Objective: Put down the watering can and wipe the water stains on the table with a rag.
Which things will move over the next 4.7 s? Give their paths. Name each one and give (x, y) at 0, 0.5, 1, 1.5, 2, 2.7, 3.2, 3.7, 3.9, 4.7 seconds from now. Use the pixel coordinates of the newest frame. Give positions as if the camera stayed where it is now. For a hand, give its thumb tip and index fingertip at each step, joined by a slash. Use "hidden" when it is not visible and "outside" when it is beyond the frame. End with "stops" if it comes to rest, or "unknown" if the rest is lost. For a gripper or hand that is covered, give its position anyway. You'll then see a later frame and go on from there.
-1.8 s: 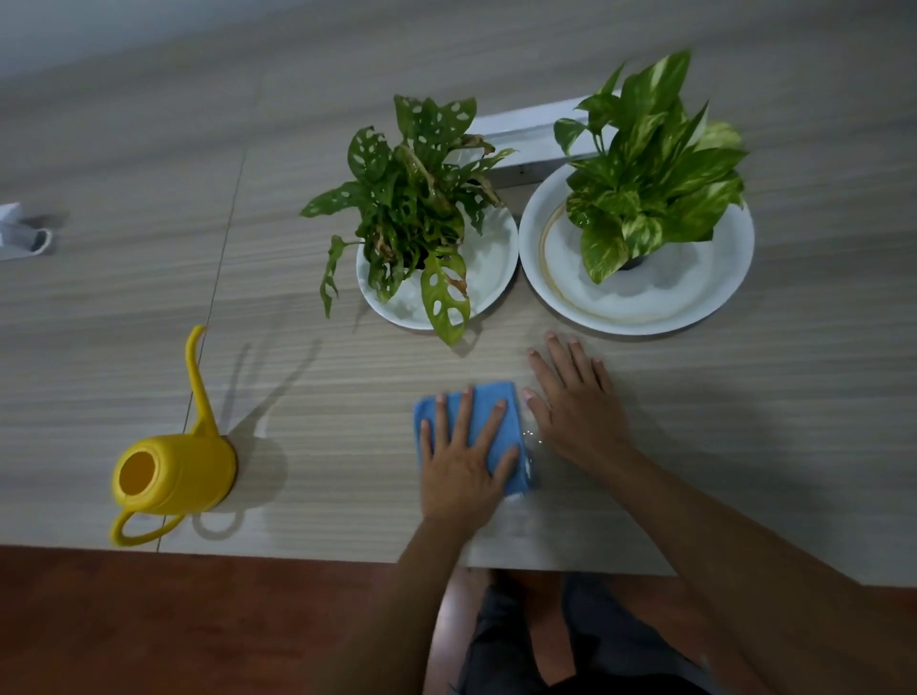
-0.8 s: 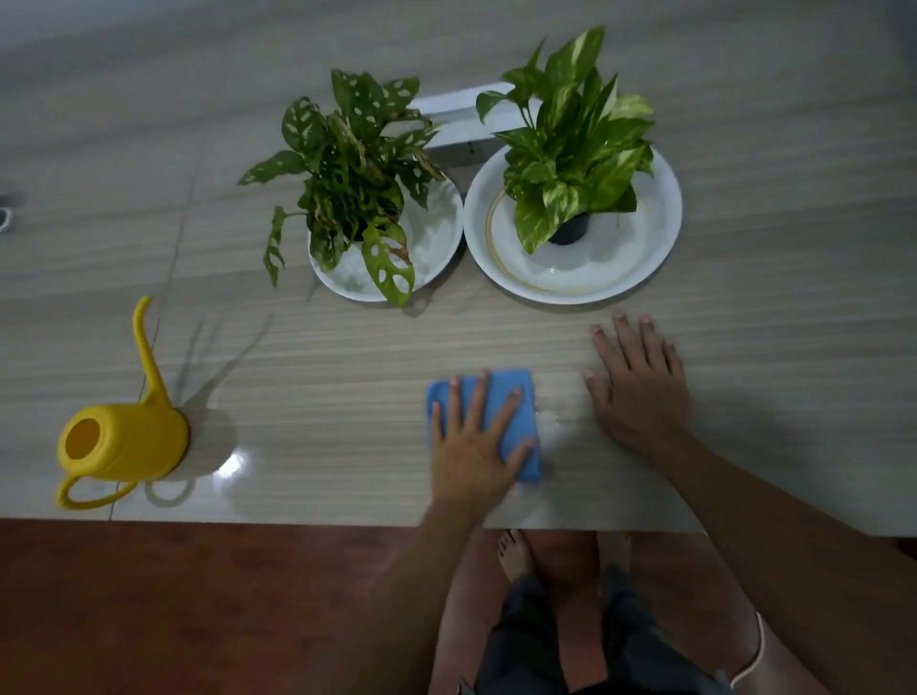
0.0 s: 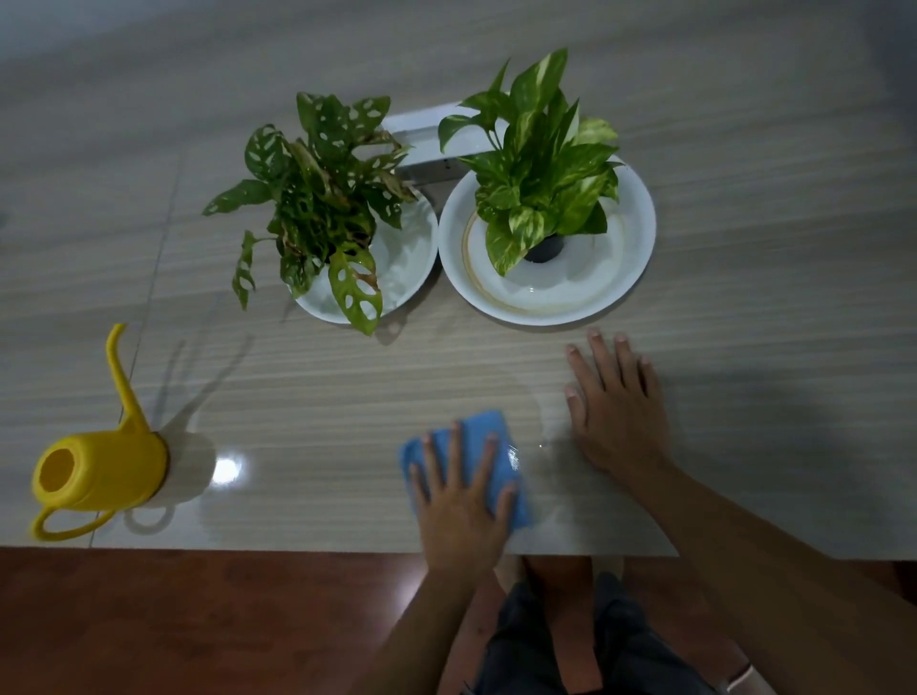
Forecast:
blue folded rag: (466, 474) (450, 439) (464, 461) (513, 493) (540, 492) (536, 398) (514, 379) (451, 390) (447, 389) (426, 371)
left hand: (505, 479)/(480, 433) (489, 440)/(461, 400) (507, 465)/(478, 421) (558, 505)/(532, 452) (585, 501)/(555, 448) (582, 409)/(558, 360) (558, 380)/(532, 338) (493, 385)/(463, 348) (487, 372)/(450, 341) (467, 374)/(444, 335)
right hand: (576, 391)/(579, 350) (577, 392)/(580, 349) (577, 393)/(578, 352) (649, 396)/(646, 356) (652, 395)/(648, 352) (653, 392)/(647, 351) (652, 392)/(646, 352) (639, 383)/(640, 349) (613, 370)/(615, 332) (612, 367)/(617, 325)

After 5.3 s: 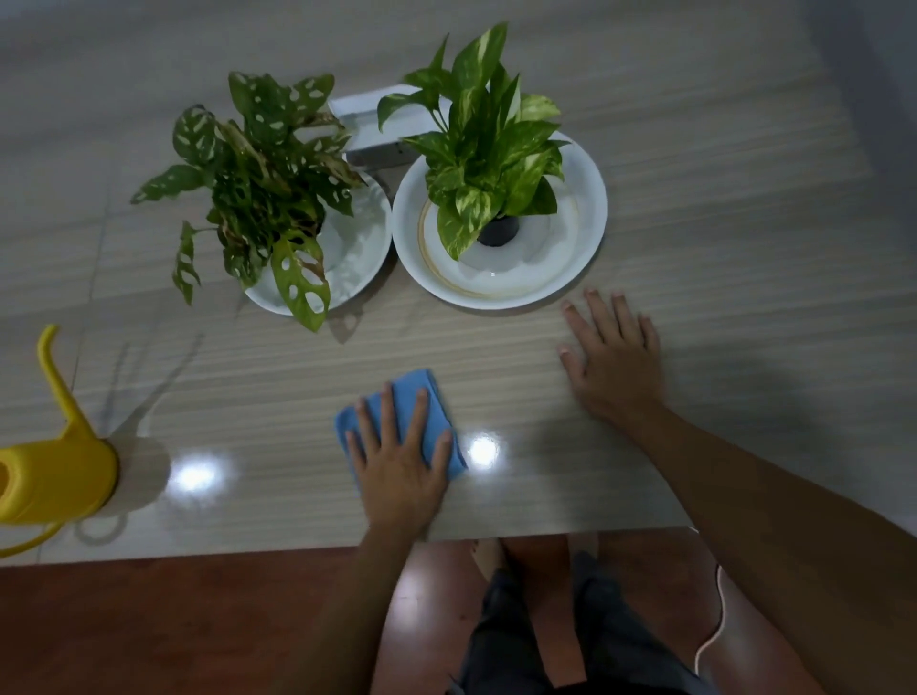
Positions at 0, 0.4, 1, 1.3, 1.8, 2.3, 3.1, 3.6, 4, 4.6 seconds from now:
blue folded rag: (401, 434) (392, 413) (423, 465) (421, 398) (560, 383) (585, 396) (571, 440) (588, 412) (556, 395) (641, 427)
left hand: (442, 432)/(414, 391) (436, 412)/(409, 372) (465, 462)/(435, 419) (462, 399)/(436, 358) (605, 395)/(584, 345) (630, 409)/(609, 355) (622, 449)/(590, 396) (629, 407)/(587, 364) (594, 380)/(548, 346) (685, 423)/(646, 376)
right hand: (567, 349)/(573, 308) (566, 348)/(573, 308) (568, 348)/(574, 307) (592, 341)/(593, 305) (658, 311)/(661, 273) (661, 309)/(664, 269) (696, 250)/(691, 224) (692, 242)/(688, 208) stops

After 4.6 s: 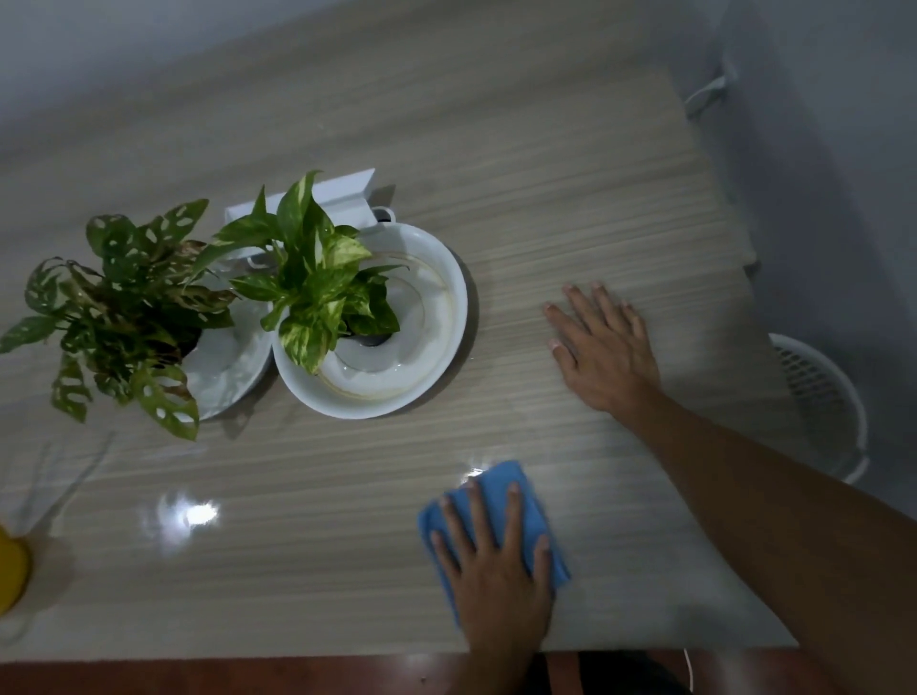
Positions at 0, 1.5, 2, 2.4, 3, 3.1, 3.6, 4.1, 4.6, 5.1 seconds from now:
blue folded rag: (494, 542) (581, 356) (587, 466) (543, 467) (472, 514) (458, 479) (418, 489) (418, 494) (269, 547) (72, 574)
left hand: (541, 537)/(506, 484) (632, 356)/(608, 312) (641, 482)/(621, 420) (597, 478)/(577, 421) (523, 523)/(503, 466) (504, 488)/(489, 434) (383, 482)/(355, 493) (381, 489)/(371, 495) (232, 542)/(209, 548) (49, 569)/(21, 579)
right hand: (559, 342)/(555, 305) (643, 243)/(632, 215) (644, 245)/(642, 211) (643, 255)/(646, 220) (523, 365)/(530, 326) (523, 365)/(530, 326) (500, 402)/(516, 399) (445, 483)/(453, 460) (302, 534)/(301, 520) (95, 565)/(94, 530)

